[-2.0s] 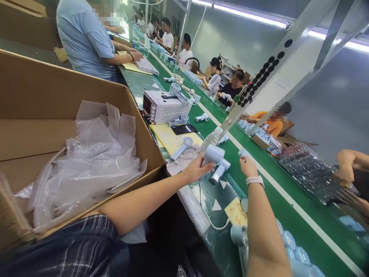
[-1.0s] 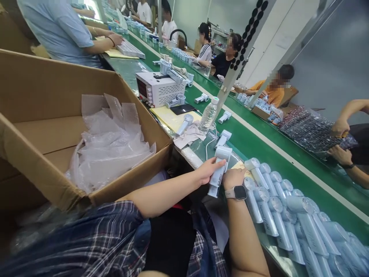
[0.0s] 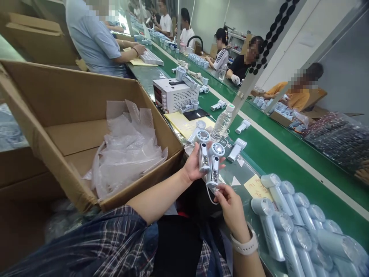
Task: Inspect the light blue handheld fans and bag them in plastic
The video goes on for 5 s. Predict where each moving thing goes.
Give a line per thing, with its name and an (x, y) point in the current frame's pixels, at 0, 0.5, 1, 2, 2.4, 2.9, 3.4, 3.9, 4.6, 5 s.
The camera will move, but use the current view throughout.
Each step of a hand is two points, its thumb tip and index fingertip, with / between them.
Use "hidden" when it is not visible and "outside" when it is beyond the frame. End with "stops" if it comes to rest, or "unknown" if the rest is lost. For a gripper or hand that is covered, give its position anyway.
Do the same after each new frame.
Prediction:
light blue handheld fan: (203, 148) (212, 152) (210, 153) (204, 157) (205, 153) (209, 160) (216, 169) (213, 169) (208, 170) (210, 170)
light blue handheld fan: (215, 162) (225, 152) (224, 153) (219, 152) (215, 149) (239, 184) (237, 185) (235, 185) (229, 187) (233, 187)
white charging cable: (210, 199) hidden hidden (214, 187) (228, 166) stops
left hand: (201, 138)/(213, 142) (209, 150)/(218, 155) (201, 142)/(215, 160) (192, 158)/(209, 166) (204, 156)/(216, 159) (210, 167)/(216, 163) (218, 187)/(221, 173) (216, 185)/(220, 172) (212, 182)/(211, 175) (214, 182)/(211, 171)
right hand: (217, 189)/(215, 186) (213, 184)/(210, 189) (206, 185)/(204, 193) (216, 182)/(212, 197) (237, 180)/(237, 177) (236, 189)/(232, 184) (228, 195)/(228, 186) (227, 195)/(226, 187) (224, 194)/(221, 189) (224, 193)/(225, 188)

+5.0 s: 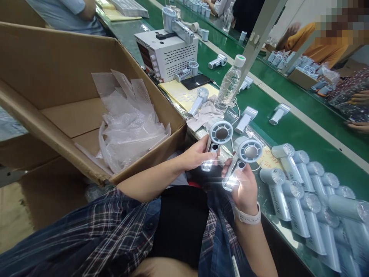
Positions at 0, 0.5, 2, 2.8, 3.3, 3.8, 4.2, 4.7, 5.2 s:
light blue handheld fan: (216, 143) (232, 135) (232, 165) (228, 165) (215, 187) (204, 137) (210, 162) hidden hidden
light blue handheld fan: (242, 160) (264, 171) (266, 183) (252, 175) (247, 204) (258, 187) (266, 175) outside outside
left hand: (221, 155)/(217, 145) (239, 147)/(233, 140) (234, 173)/(237, 161) (226, 169)/(223, 155) (225, 180)/(226, 173) (207, 129)/(201, 106) (218, 153)/(214, 123) (255, 168)/(263, 157) (244, 137)/(240, 138)
right hand: (233, 166)/(234, 161) (246, 171)/(248, 169) (278, 189)/(260, 176) (256, 174)/(249, 166) (226, 205)/(248, 178) unknown

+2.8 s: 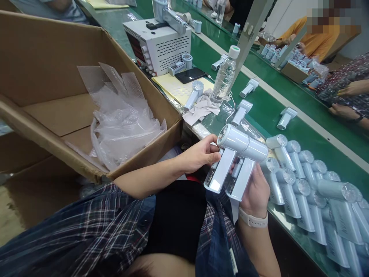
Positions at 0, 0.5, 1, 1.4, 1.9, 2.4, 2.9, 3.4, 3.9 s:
light blue handheld fan: (226, 154) (214, 174) (202, 126) (208, 151) hidden hidden hidden hidden hidden
light blue handheld fan: (248, 163) (244, 188) (254, 172) (261, 162) (363, 206) outside hidden hidden hidden
light blue handheld fan: (242, 112) (242, 112) (242, 112) (242, 112) (242, 112) (242, 115) (243, 111) (222, 131) (201, 129)
light blue handheld fan: (287, 117) (287, 117) (287, 117) (287, 117) (287, 117) (287, 117) (360, 123) (301, 74) (214, 126)
white charging cable: (229, 117) (229, 117) (229, 117) (229, 117) (229, 117) (229, 117) (229, 117) (229, 117) (232, 144)
left hand: (224, 156)/(220, 146) (223, 167)/(224, 161) (205, 117)/(197, 96) (216, 141)/(211, 114) (251, 158)/(258, 147) (240, 129)/(236, 130) (233, 122)/(234, 115) (220, 129)/(229, 134) (195, 126)/(210, 130)
right hand: (252, 161)/(245, 155) (225, 191)/(245, 165) unknown

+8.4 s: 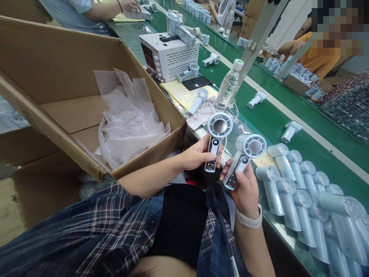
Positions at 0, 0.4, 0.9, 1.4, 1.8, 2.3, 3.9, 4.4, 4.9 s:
light blue handheld fan: (216, 138) (210, 142) (214, 143) (213, 142) (221, 154) (210, 156) (208, 177) (182, 156) (229, 169)
light blue handheld fan: (245, 158) (237, 160) (239, 158) (242, 160) (243, 164) (241, 167) (238, 184) (309, 232) (241, 165)
left hand: (219, 156)/(221, 141) (215, 151)/(216, 145) (217, 156)/(217, 150) (218, 154)/(213, 142) (213, 157)/(215, 149) (212, 165)/(216, 159) (210, 184)/(212, 165) (196, 123)/(192, 104) (231, 168)/(234, 146)
right hand: (236, 169)/(234, 161) (234, 167)/(229, 165) (236, 166)/(231, 164) (249, 163)/(232, 164) (251, 164)/(232, 163) (249, 166)/(233, 168) (223, 192)/(242, 170) (277, 178)/(271, 163) (249, 175)/(244, 146)

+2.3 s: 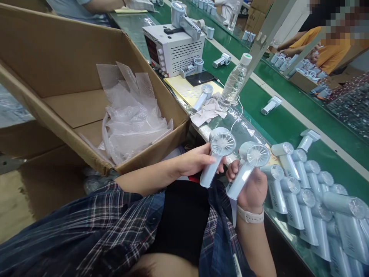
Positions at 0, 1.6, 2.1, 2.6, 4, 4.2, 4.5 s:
light blue handheld fan: (217, 154) (215, 174) (189, 153) (235, 167) hidden hidden hidden
light blue handheld fan: (248, 165) (245, 182) (318, 232) (247, 163) hidden hidden hidden
light blue handheld fan: (308, 139) (308, 139) (308, 139) (308, 139) (308, 139) (285, 136) (266, 134)
left hand: (219, 162)/(222, 157) (217, 182)/(219, 162) (205, 120)/(199, 100) (237, 166)/(241, 144) unknown
right hand: (256, 164)/(239, 166) (229, 190)/(248, 169) (286, 177)/(278, 162) (256, 174)/(249, 144) unknown

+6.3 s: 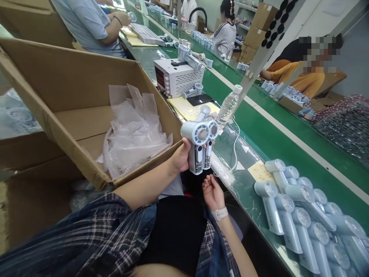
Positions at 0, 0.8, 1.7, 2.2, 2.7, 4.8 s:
light blue handheld fan: (197, 144) (208, 143) (207, 137) (199, 137) (187, 125) (202, 160)
light blue handheld fan: (210, 141) (221, 142) (222, 134) (218, 135) (201, 124) (231, 179)
white charging cable: (235, 154) (222, 169) (224, 159) (224, 154) (230, 152) (242, 151)
left hand: (185, 139)/(203, 149) (197, 132)/(216, 143) (192, 134)/(213, 148) (183, 128)/(207, 149) (182, 126)/(200, 132) (216, 173)/(217, 171)
right hand: (209, 176)/(207, 177) (237, 200)/(243, 194) (213, 169)/(205, 178) (216, 170)/(209, 182) (242, 166)/(237, 167) (233, 191)/(225, 181)

